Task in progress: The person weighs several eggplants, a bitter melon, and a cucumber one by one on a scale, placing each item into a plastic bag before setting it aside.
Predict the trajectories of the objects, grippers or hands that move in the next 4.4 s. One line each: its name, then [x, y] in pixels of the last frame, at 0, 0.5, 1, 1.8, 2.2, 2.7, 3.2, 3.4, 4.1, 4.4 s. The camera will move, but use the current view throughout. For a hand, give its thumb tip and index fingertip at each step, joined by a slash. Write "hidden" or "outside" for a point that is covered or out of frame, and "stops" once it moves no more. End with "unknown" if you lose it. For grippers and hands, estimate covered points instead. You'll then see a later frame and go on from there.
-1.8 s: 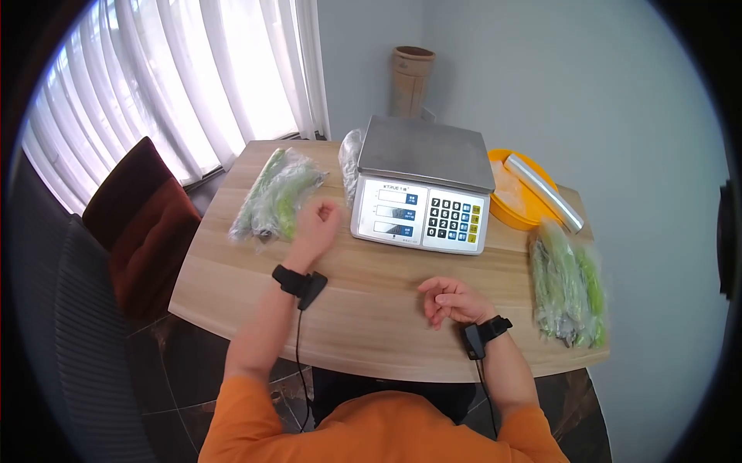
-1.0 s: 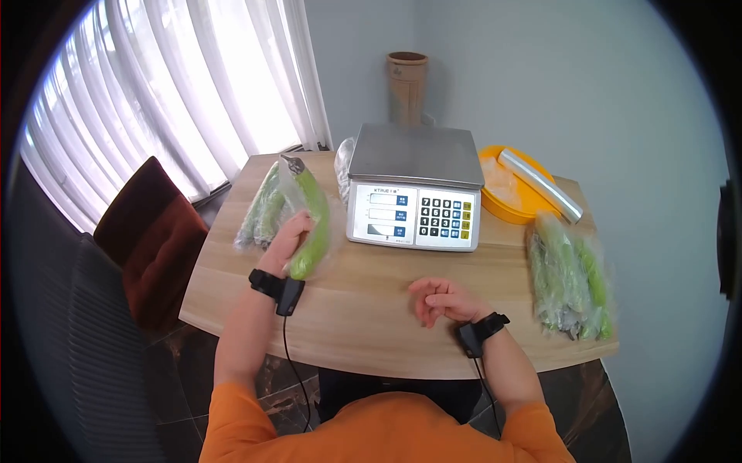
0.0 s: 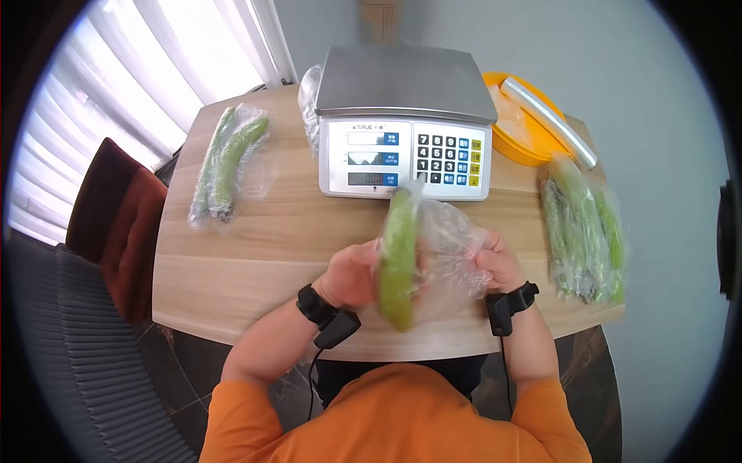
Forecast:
curved green eggplant: [399, 257] [408, 294] [411, 287] [406, 286] [403, 288] [412, 290] [455, 268] [455, 269] [458, 284] [540, 287]
clear plastic bag: [435, 255] [444, 265] [450, 248] [438, 244] [440, 253] [433, 250] [427, 260] stops
left hand: [375, 254]/[421, 244] [404, 263]/[413, 246] [394, 244]/[403, 229] [390, 235]/[407, 222] [381, 227]/[400, 212] [368, 213]/[386, 228] [376, 216]/[388, 236] [382, 222]/[393, 240] [382, 221]/[391, 235] [372, 211]/[383, 224]
right hand: [472, 252]/[466, 250] [529, 244]/[516, 247] [537, 204]/[534, 209] [435, 273]/[431, 267] [406, 242]/[405, 210] [443, 218]/[438, 212] [539, 265]/[531, 254] [520, 267]/[512, 266] [510, 309]/[507, 285] [591, 314]/[586, 288]

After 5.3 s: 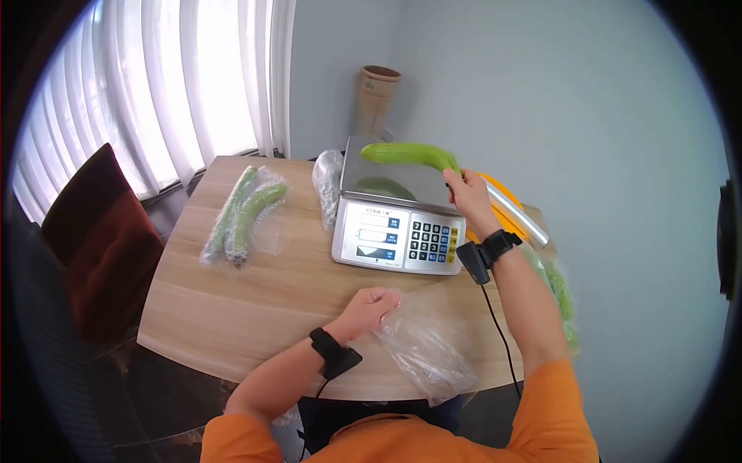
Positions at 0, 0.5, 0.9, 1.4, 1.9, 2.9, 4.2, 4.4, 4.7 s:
curved green eggplant: [420, 154] [417, 163] [420, 164] [420, 164] [420, 164] [420, 164] [413, 162] [413, 164] [444, 198]
clear plastic bag: [423, 345] [427, 341] [422, 344] [417, 335] [420, 336] [420, 340] [416, 335] stops
left hand: [398, 296]/[398, 308] [399, 295]/[398, 308] [389, 284]/[392, 294] [385, 279]/[386, 285] [388, 286]/[389, 287] [387, 290]/[389, 287] [389, 292]/[392, 291] stops
right hand: [448, 173]/[447, 180] [445, 190]/[452, 185] [410, 321]/[394, 308] [404, 317]/[387, 308] [406, 315]/[389, 306] [405, 316]/[389, 310] [421, 168]/[420, 152] [421, 174]/[421, 162] [440, 210]/[442, 196]

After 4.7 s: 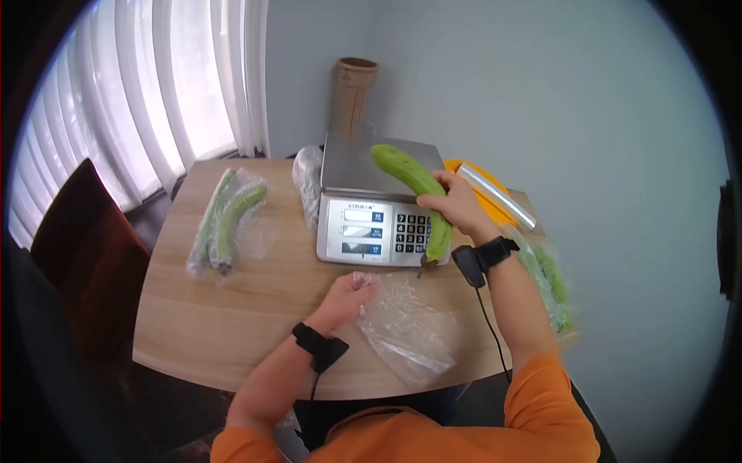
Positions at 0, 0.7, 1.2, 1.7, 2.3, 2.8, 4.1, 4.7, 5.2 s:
curved green eggplant: [427, 189] [459, 316] [457, 323] [456, 325] [451, 319] [405, 301] [446, 283] [421, 302] [360, 279]
clear plastic bag: [406, 326] [384, 334] [371, 315] [372, 318] [389, 327] [411, 316] [456, 314] [444, 329] [402, 306]
left hand: [376, 286]/[377, 290] [365, 285]/[355, 272] [397, 339]/[397, 330] [390, 349]/[386, 341] [422, 340]/[424, 333] [475, 376]/[479, 372] [464, 385]/[468, 383] [427, 331]/[425, 310] [356, 306]/[382, 301]
right hand: [423, 202]/[425, 187] [461, 331]/[460, 308] [461, 339]/[458, 315] [464, 340]/[457, 319] [454, 335]/[446, 311] [420, 328]/[409, 310] [458, 292]/[444, 281] [426, 336]/[425, 321] [448, 314]/[454, 294]

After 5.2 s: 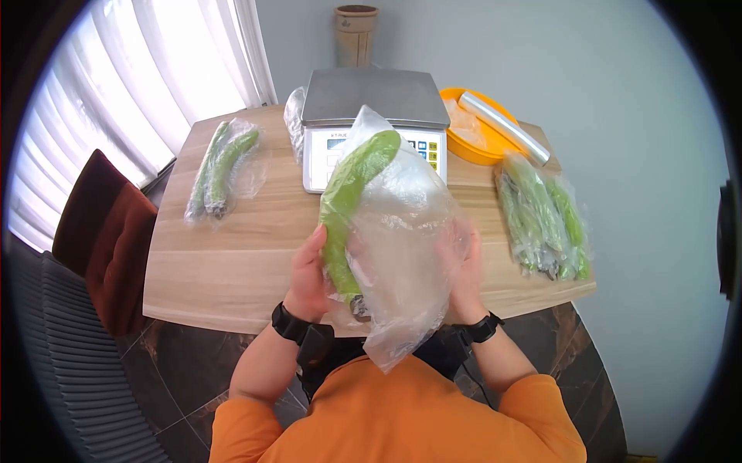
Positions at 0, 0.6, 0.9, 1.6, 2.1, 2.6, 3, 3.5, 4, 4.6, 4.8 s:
curved green eggplant: [340, 206] [339, 237] [367, 237] [417, 230] [574, 178] [551, 192] [547, 200] stops
clear plastic bag: [394, 237] [380, 245] [372, 242] [412, 234] [568, 176] [547, 191] [543, 203] stops
curved green eggplant: [221, 166] [221, 166] [221, 166] [221, 166] [221, 166] [221, 166] [221, 166] [227, 158] [253, 153] [352, 229] [339, 227]
clear plastic bag: [234, 168] [234, 168] [234, 168] [234, 168] [234, 168] [234, 168] [234, 168] [239, 163] [256, 152] [366, 224] [372, 220]
left hand: [321, 228]/[350, 223] [346, 248]/[353, 234] [378, 274]/[369, 239] [420, 296]/[423, 253] [380, 241]/[385, 237] [374, 236]/[378, 233] [358, 224]/[360, 222] [224, 174]/[215, 167] [262, 172]/[269, 164] [351, 242]/[374, 231] [336, 226]/[363, 226]
right hand: [435, 243]/[444, 221] [448, 242]/[431, 235] [396, 270]/[393, 248] [443, 256]/[455, 242] [584, 195]/[592, 189] [554, 197]/[556, 189] [372, 233]/[368, 233] [374, 232]/[370, 230] [374, 232]/[369, 231] [392, 215]/[381, 208] [413, 199]/[409, 197]

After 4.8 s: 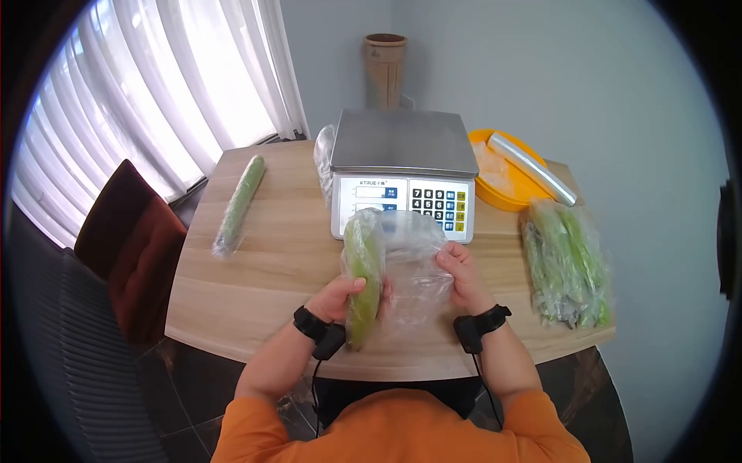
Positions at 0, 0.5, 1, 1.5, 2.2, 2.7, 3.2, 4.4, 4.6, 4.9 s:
curved green eggplant: [365, 278] [370, 269] [344, 249] [346, 252] [349, 256] [348, 256] [343, 253] [339, 252] [338, 251] [330, 248]
clear plastic bag: [398, 272] [422, 261] [411, 243] [414, 249] [411, 252] [410, 254] [405, 250] [406, 251] [402, 249] [395, 248]
left hand: [362, 282]/[388, 281] [365, 271]/[383, 265] [346, 261]/[360, 244] [344, 256]/[360, 244] [341, 258]/[362, 247] [340, 254]/[357, 243] [334, 249]/[351, 244] [328, 248]/[348, 245] [323, 246]/[348, 245] [316, 242]/[341, 244]
right hand: [439, 256]/[435, 253] [489, 235]/[477, 236] [510, 230]/[489, 223] [481, 239]/[465, 226] [471, 225]/[466, 209] [499, 223]/[488, 226] [476, 240]/[472, 233] [511, 237]/[477, 218] [481, 236]/[460, 229] [473, 252]/[452, 248]

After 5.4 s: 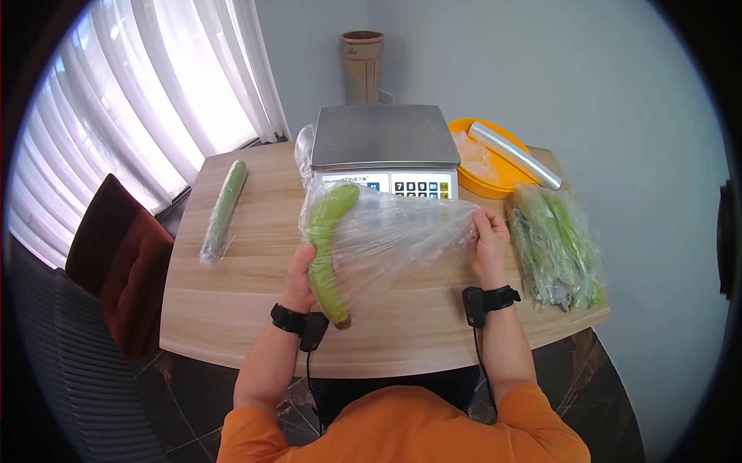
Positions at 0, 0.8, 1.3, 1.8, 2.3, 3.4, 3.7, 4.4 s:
curved green eggplant: [320, 249] [312, 246] [312, 246] [302, 244] [280, 244] [310, 253] [311, 253] [331, 262]
clear plastic bag: [380, 237] [386, 235] [386, 235] [376, 229] [356, 228] [386, 248] [383, 251] [400, 255]
left hand: [302, 244]/[328, 237] [294, 240]/[322, 242] [295, 240]/[322, 238] [285, 235]/[313, 239] [268, 231]/[293, 219] [295, 236]/[323, 238] [295, 237]/[321, 238] [320, 246]/[342, 255]
right hand: [478, 213]/[476, 211] [487, 211]/[464, 204] [500, 213]/[473, 198] [481, 217]/[462, 209] [459, 235]/[452, 236] [487, 213]/[470, 208] [468, 239]/[453, 214] [466, 218]/[462, 199]

